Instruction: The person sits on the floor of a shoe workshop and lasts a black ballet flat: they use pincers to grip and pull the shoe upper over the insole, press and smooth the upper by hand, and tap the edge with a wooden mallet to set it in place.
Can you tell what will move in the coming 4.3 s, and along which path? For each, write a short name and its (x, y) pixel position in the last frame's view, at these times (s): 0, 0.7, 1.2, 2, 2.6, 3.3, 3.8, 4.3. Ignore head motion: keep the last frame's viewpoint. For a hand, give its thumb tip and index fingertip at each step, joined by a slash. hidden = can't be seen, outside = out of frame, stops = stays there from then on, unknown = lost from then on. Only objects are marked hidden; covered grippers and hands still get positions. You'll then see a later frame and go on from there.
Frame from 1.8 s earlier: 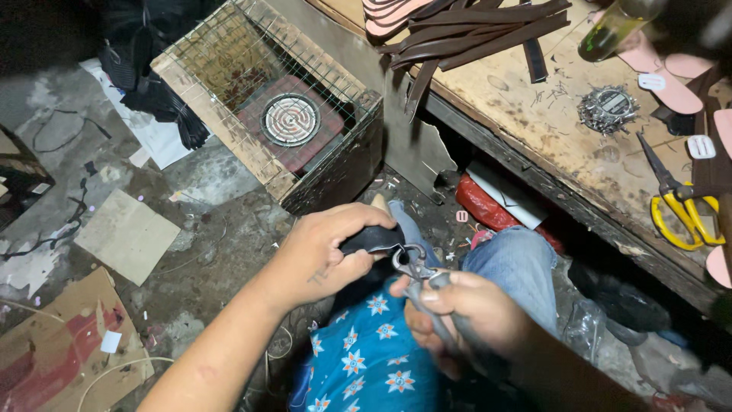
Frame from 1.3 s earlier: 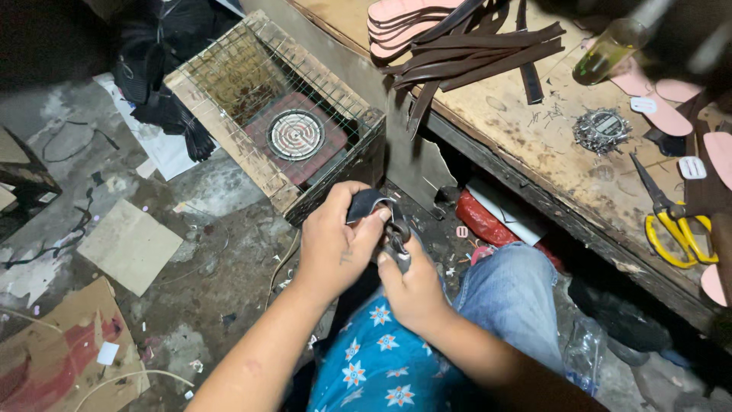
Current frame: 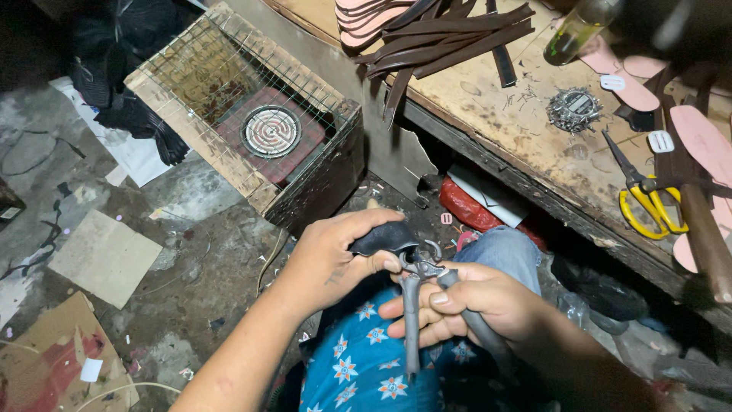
black ballet flat on a last: (381, 244) (374, 199) (358, 210) (388, 229) (374, 218) (413, 244) (510, 208) (514, 229)
metal pincers: (435, 303) (403, 225) (422, 276) (446, 286) (460, 271) (475, 255) (578, 292) (579, 251)
left hand: (395, 264)/(395, 220) (390, 202)/(376, 186) (341, 182)/(339, 164) (372, 240)/(391, 219) (347, 218)/(376, 212) (369, 211)/(377, 201) (509, 221)/(514, 186) (547, 242)/(562, 214)
right hand: (440, 296)/(401, 283) (385, 228)/(394, 207) (403, 298)/(396, 280) (413, 303)/(422, 291) (456, 327)/(466, 295) (452, 265)/(435, 247) (565, 287)/(556, 264) (582, 265)/(576, 240)

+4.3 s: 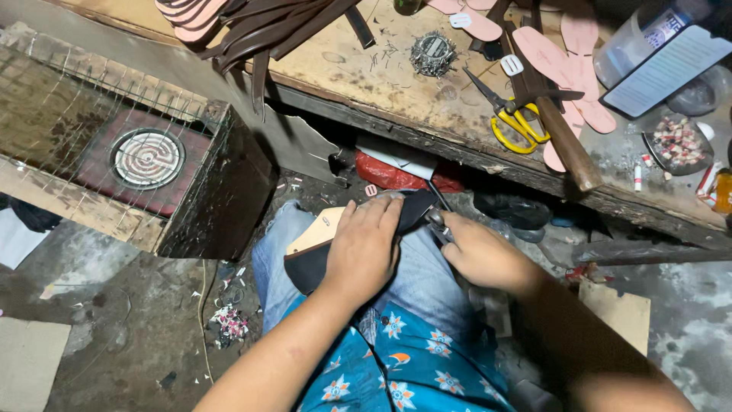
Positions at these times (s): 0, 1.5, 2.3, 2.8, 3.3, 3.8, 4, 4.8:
black ballet flat on a last: (349, 238) (359, 219) (368, 209) (356, 209) (362, 215) (365, 201) (368, 201) (372, 194)
metal pincers: (441, 229) (430, 210) (422, 195) (419, 207) (434, 210) (433, 196) (433, 199) (436, 192)
left hand: (395, 239)/(398, 198) (409, 206)/(404, 181) (407, 205)/(399, 177) (400, 189)/(406, 169) (409, 209)/(412, 176) (416, 183)/(416, 163) (417, 189)/(416, 162) (424, 178)/(423, 162)
right hand: (449, 247)/(437, 215) (423, 228)/(430, 203) (412, 208)/(416, 186) (423, 229)/(428, 213) (431, 223)/(436, 213) (424, 232)/(439, 210) (426, 218)/(429, 197) (439, 222)/(445, 203)

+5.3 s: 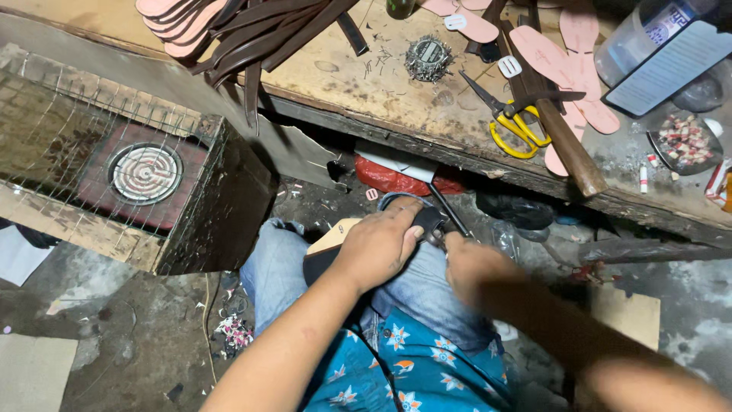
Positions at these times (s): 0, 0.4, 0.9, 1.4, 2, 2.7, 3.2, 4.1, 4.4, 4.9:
black ballet flat on a last: (364, 243) (361, 237) (358, 231) (366, 236) (375, 236) (378, 228) (377, 223) (375, 225) (372, 223) (378, 222)
metal pincers: (443, 235) (439, 233) (432, 226) (443, 230) (449, 229) (446, 223) (443, 220) stops
left hand: (418, 233)/(417, 205) (413, 227)/(421, 193) (412, 214)/(418, 187) (422, 230)/(421, 200) (430, 233)/(422, 204) (428, 226)/(422, 197) (428, 215)/(421, 191) (428, 218)/(425, 189) (424, 219)/(428, 194) (421, 207)/(418, 196)
right hand: (450, 269)/(456, 256) (442, 257)/(446, 222) (424, 243)/(431, 227) (444, 250)/(454, 237) (454, 251)/(455, 235) (451, 244)/(457, 232) (447, 241)/(445, 217) (458, 245)/(460, 230) (447, 250)/(450, 238) (438, 244)/(436, 230)

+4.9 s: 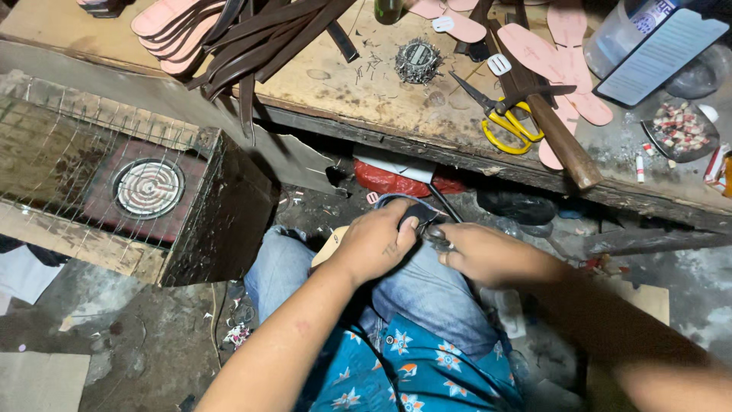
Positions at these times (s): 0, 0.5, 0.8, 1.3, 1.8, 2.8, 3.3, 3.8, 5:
black ballet flat on a last: (371, 240) (368, 240) (369, 236) (372, 237) (375, 230) (378, 222) (379, 228) (381, 219) (389, 212)
metal pincers: (438, 238) (444, 228) (437, 229) (438, 227) (435, 228) (427, 223) (441, 221) (431, 232) (463, 287)
wooden-handled hammer: (555, 129) (555, 129) (555, 129) (555, 129) (555, 129) (555, 129) (555, 129) (555, 129) (523, 146)
left hand: (415, 222)/(412, 209) (421, 224)/(414, 207) (422, 225)/(416, 213) (419, 223)/(413, 211) (426, 217)/(422, 206) (419, 203)/(422, 196) (419, 216)/(408, 213) (420, 202)/(416, 205) (430, 210)/(424, 199)
right hand: (437, 260)/(434, 244) (446, 247)/(436, 230) (455, 246)/(456, 235) (441, 248)/(441, 228) (450, 237)/(453, 234) (439, 236)/(441, 233) (428, 244)/(439, 249) (407, 250)/(423, 256) (510, 177)/(521, 157)

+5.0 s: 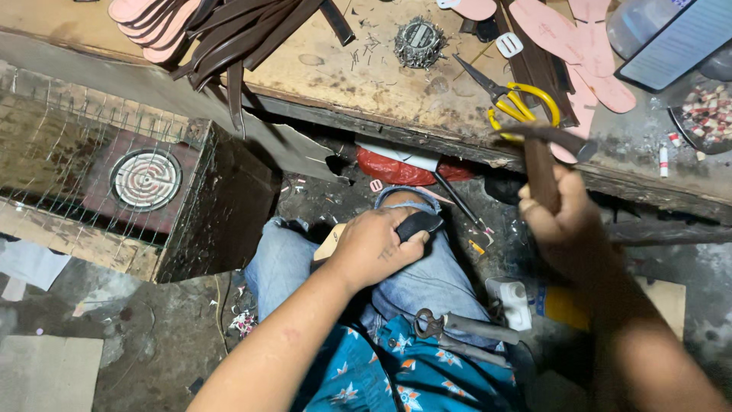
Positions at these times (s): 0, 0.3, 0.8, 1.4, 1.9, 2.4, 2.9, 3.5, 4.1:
black ballet flat on a last: (375, 243) (375, 242) (369, 245) (324, 270) (314, 263) (319, 271) (315, 263) (316, 267) (266, 260)
wooden-handled hammer: (542, 169) (513, 228) (463, 254) (401, 229) (372, 193) (345, 230) (366, 207) (357, 244) (520, 93)
left hand: (424, 242)/(418, 225) (423, 242)/(421, 225) (421, 244)/(413, 230) (291, 180)/(333, 184) (286, 167)/(329, 184) (295, 172)/(329, 185) (294, 167)/(330, 181) (288, 171)/(327, 181) (270, 240)/(263, 205)
right hand: (524, 201)/(538, 175) (490, 264)/(495, 237) (448, 268)/(461, 232) (415, 272)/(421, 242) (380, 240)/(390, 229) (370, 254)/(389, 239) (371, 248)/(384, 242) (367, 275)/(376, 248) (522, 135)/(551, 117)

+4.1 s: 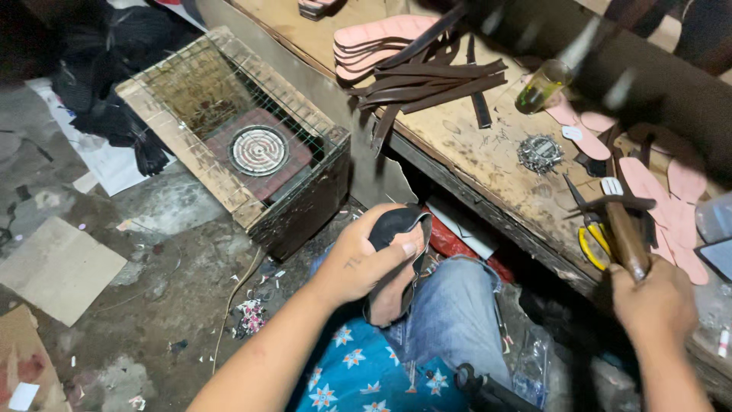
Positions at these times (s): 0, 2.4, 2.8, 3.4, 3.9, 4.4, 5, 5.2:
black ballet flat on a last: (396, 261) (225, 161) (243, 147) (219, 152) (215, 235) (379, 234) (316, 234) (336, 236)
metal pincers: (489, 389) hidden hidden hidden (443, 281) (425, 198) (383, 306) (386, 238)
wooden-handled hammer: (622, 229) hidden hidden hidden hidden (592, 217) stops
left hand: (412, 247)/(412, 217) (233, 156)/(200, 158) (249, 147)/(222, 148) (231, 149)/(191, 157) (224, 285)/(181, 262) (342, 287)/(345, 235) (309, 223)/(299, 192) (334, 229)/(330, 200)

